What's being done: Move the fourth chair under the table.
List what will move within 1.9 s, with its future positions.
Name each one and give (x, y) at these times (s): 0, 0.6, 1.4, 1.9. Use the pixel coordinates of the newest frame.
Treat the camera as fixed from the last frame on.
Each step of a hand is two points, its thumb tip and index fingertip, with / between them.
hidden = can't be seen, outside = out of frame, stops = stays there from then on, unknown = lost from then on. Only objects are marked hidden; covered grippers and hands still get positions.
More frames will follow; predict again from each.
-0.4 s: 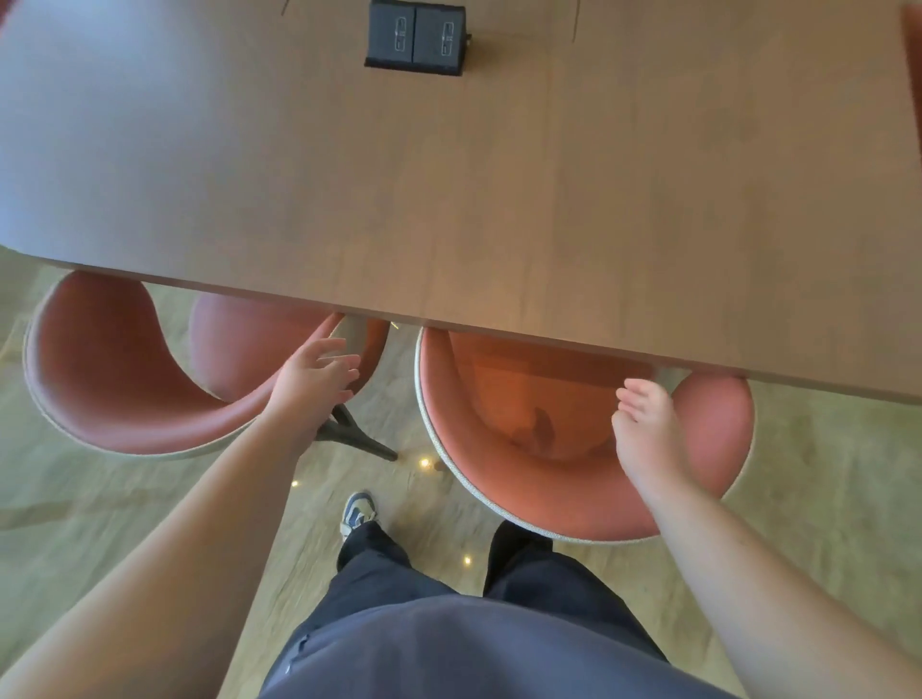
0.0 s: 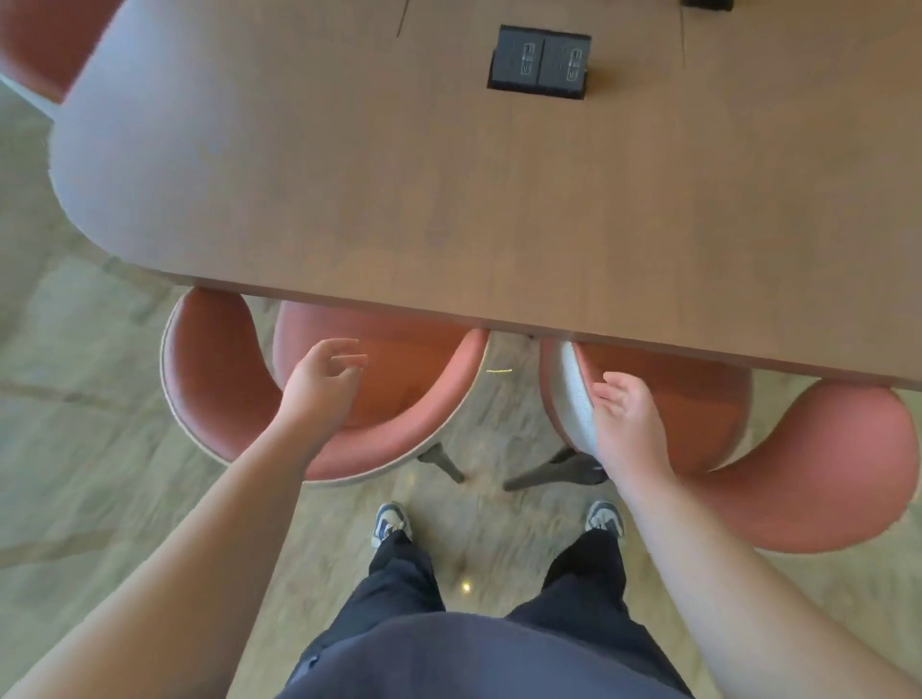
coral padded chair with curved backrest: (329, 396) (334, 397) (339, 409) (368, 423)
left hand: (349, 369)/(356, 342) (199, 355)/(163, 330) (210, 352)/(194, 346) (236, 356)/(225, 350)
right hand: (602, 407)/(600, 378) (436, 373)/(487, 374) (454, 376)/(486, 377) (490, 395)/(514, 395)

